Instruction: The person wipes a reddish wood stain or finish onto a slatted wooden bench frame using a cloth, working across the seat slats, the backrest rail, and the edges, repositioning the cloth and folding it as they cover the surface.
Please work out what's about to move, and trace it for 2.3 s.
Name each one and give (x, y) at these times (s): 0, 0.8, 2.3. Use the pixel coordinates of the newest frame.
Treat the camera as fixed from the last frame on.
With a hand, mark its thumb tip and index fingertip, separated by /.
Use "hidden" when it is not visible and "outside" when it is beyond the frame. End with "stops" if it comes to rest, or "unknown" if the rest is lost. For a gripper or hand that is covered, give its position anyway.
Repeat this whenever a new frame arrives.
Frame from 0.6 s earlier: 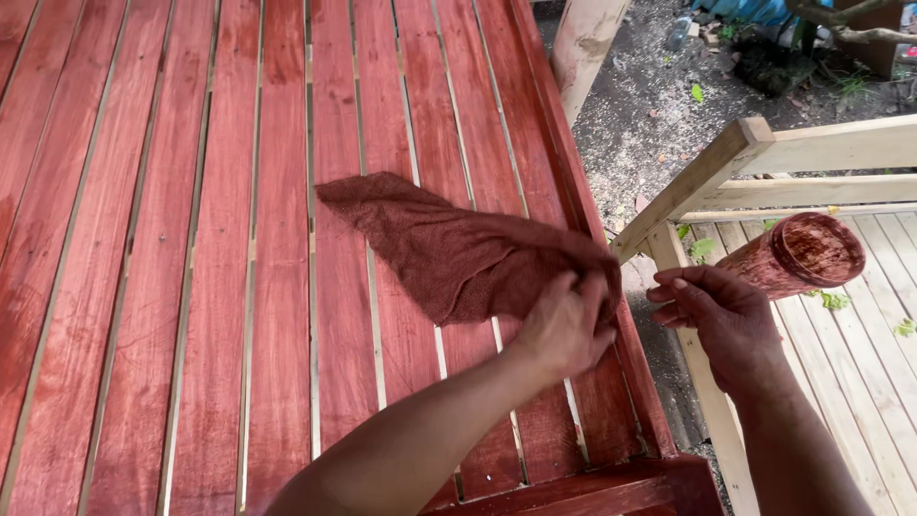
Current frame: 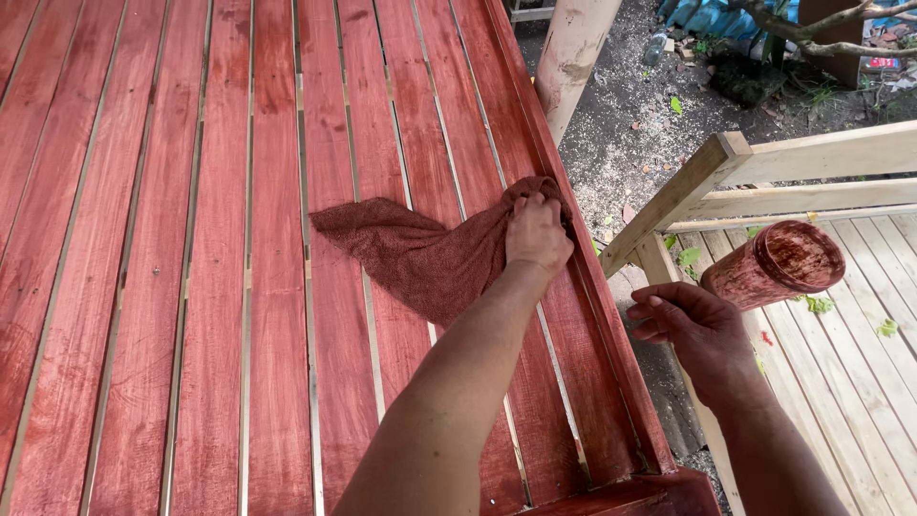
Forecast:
reddish-brown stained cloth: (437, 258) (441, 258) (504, 319)
left hand: (560, 233)/(553, 229) (557, 246)/(557, 245) (624, 450)/(626, 444)
right hand: (654, 300)/(639, 296) (647, 269)/(633, 263) (626, 308)/(617, 303)

